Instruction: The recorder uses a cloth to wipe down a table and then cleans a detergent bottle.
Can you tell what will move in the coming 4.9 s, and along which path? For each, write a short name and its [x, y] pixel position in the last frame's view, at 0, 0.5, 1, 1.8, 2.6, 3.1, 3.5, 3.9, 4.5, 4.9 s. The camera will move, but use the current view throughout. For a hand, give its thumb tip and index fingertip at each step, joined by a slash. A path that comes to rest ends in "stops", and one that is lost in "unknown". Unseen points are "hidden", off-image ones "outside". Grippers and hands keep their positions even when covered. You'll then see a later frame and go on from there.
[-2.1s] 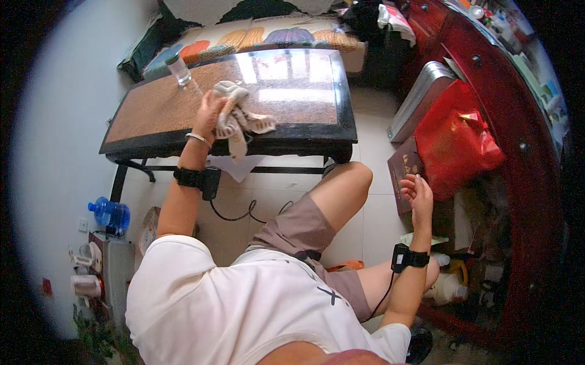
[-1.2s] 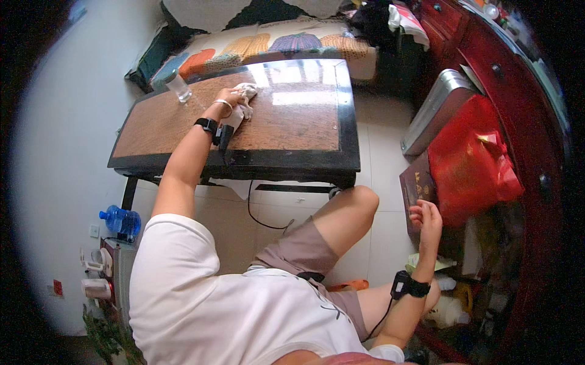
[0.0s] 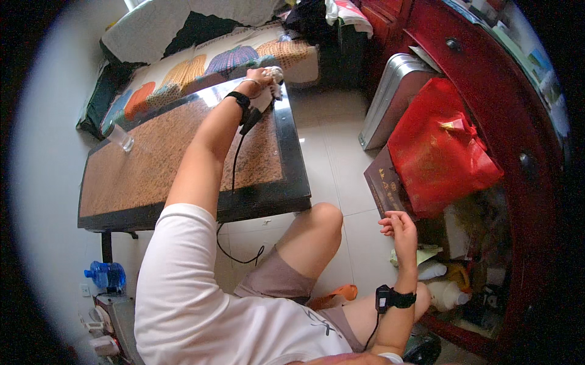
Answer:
white cloth with brown striped border: [270, 85] [274, 113] [171, 171] [301, 157] [201, 178] [308, 172] [258, 157] [314, 167] [424, 201] [411, 202]
left hand: [273, 78]/[268, 71] [276, 108]/[282, 102] [160, 160]/[165, 154] [288, 150]/[294, 137] [192, 176]/[190, 161] [301, 167]/[306, 148] [249, 151]/[253, 143] [314, 165]/[313, 154] [426, 189]/[426, 192] [411, 199]/[413, 195]
right hand: [395, 214]/[387, 214] [396, 205]/[388, 204] [399, 207]/[390, 206] [391, 211]/[383, 210] [390, 207]/[382, 205] [385, 205]/[377, 204] [389, 204]/[380, 203] [385, 207]/[378, 207] [421, 208]/[433, 203] [420, 215]/[424, 212]

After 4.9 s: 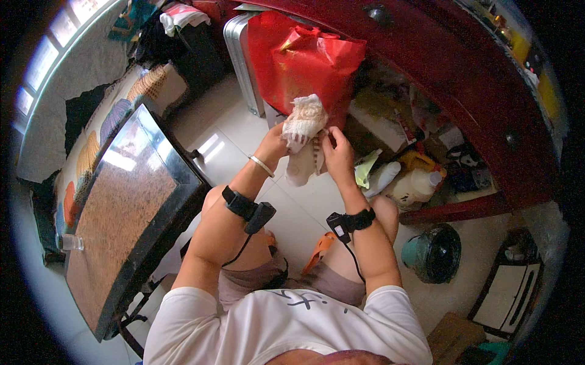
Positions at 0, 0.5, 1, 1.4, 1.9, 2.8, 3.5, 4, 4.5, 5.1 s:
white cloth with brown striped border: [304, 132] [308, 148] [305, 174] [294, 158] [300, 161] [297, 158] [301, 169] [296, 157] [300, 169] [300, 166]
left hand: [300, 129]/[304, 125] [300, 141]/[302, 140] [303, 147]/[303, 148] [288, 128]/[290, 132] [304, 142]/[305, 148] [293, 130]/[295, 135] [306, 141]/[307, 148] [301, 136]/[304, 140] [308, 142]/[308, 144] [305, 141]/[307, 144]
right hand: [321, 136]/[324, 131] [315, 134]/[313, 134] [311, 137]/[313, 140] [307, 146]/[306, 145] [314, 139]/[313, 143] [314, 143]/[314, 142] [313, 142]/[312, 139] [320, 135]/[323, 130] [314, 143]/[317, 142] [315, 141]/[317, 143]

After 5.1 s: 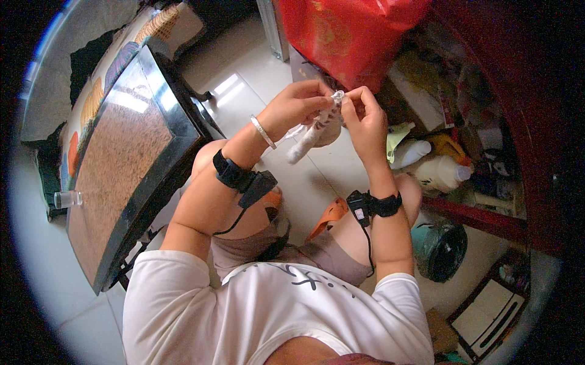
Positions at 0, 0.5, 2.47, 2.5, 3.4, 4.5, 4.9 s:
white cloth with brown striped border: [321, 128] [332, 129] [321, 129] [321, 128] [316, 135] [335, 146] [326, 151]
left hand: [332, 99]/[333, 102] [338, 101]/[338, 106] [335, 105]/[336, 111] [335, 105]/[335, 111] [338, 110]/[335, 114] [343, 125]/[347, 129] [334, 131]/[338, 136]
right hand: [343, 100]/[346, 103] [343, 101]/[348, 103] [361, 98]/[355, 105] [362, 97]/[355, 105] [362, 106]/[358, 108] [372, 96]/[368, 95] [353, 105]/[352, 106]

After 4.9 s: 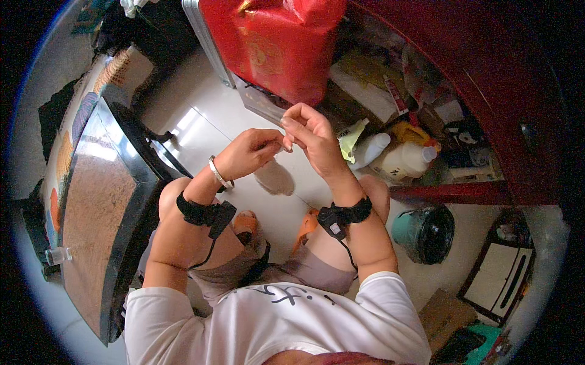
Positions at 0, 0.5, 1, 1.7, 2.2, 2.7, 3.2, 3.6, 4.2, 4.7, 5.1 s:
white cloth with brown striped border: [273, 171] [252, 180] [274, 150] [264, 154] [276, 153] [260, 162] [266, 165] [260, 173] [255, 180] [258, 160] [259, 165]
left hand: [278, 149]/[284, 153] [269, 163]/[267, 167] [271, 120]/[274, 120] [270, 121]/[272, 121] [269, 124]/[271, 123] [271, 125]/[272, 126] [275, 127]/[275, 128] [276, 138]/[277, 138] [279, 151]/[279, 148] [268, 126]/[270, 128] [278, 133]/[281, 137]
right hand: [287, 121]/[287, 122] [291, 125]/[289, 128] [291, 119]/[288, 121] [288, 122]/[284, 127] [289, 119]/[282, 122] [289, 122]/[287, 128] [299, 111]/[291, 118] [283, 129]/[284, 137] [281, 139]/[284, 144] [286, 139]/[287, 145] [293, 120]/[287, 130]

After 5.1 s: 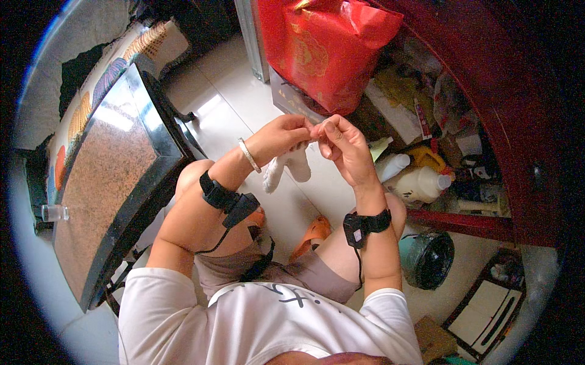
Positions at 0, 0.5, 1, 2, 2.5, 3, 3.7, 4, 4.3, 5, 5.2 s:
white cloth with brown striped border: [289, 161] [289, 169] [288, 166] [300, 143] [307, 148] [312, 143] [301, 165] [315, 157] [313, 155] [310, 164] [313, 160]
left hand: [312, 133]/[314, 138] [317, 148]/[317, 152] [308, 142]/[308, 139] [298, 106]/[306, 109] [298, 119]/[303, 117] [305, 114]/[303, 116] [314, 128]/[311, 132] [318, 135]/[316, 135] [320, 136]/[318, 138] stops
right hand: [332, 123]/[324, 132] [326, 125]/[322, 137] [320, 132]/[318, 142] [317, 137]/[314, 138] [327, 131]/[326, 135] [331, 130]/[331, 132] [318, 135]/[325, 130] [326, 135]/[331, 134] [329, 133]/[332, 134] stops

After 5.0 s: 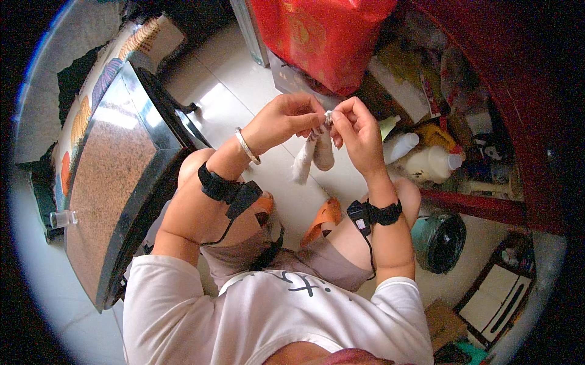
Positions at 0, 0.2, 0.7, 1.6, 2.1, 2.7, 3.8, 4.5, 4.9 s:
white cloth with brown striped border: [314, 146] [317, 141] [297, 148] [323, 138] [324, 135] [361, 126] [311, 132] [323, 117] [344, 45]
left hand: [323, 119]/[324, 123] [322, 117]/[322, 121] [322, 116]/[319, 118] [323, 116]/[321, 115] [326, 130]/[328, 120] [309, 125]/[303, 115] [319, 96]/[319, 96] [303, 73]/[307, 75] [325, 88]/[321, 84]
right hand: [335, 112]/[336, 118] [334, 111]/[335, 116] [337, 111]/[336, 116] [337, 114]/[339, 118] [355, 95]/[354, 91] [446, 91]/[446, 89] [331, 89]/[323, 86] [325, 107]/[329, 104] [341, 26]/[369, 0]

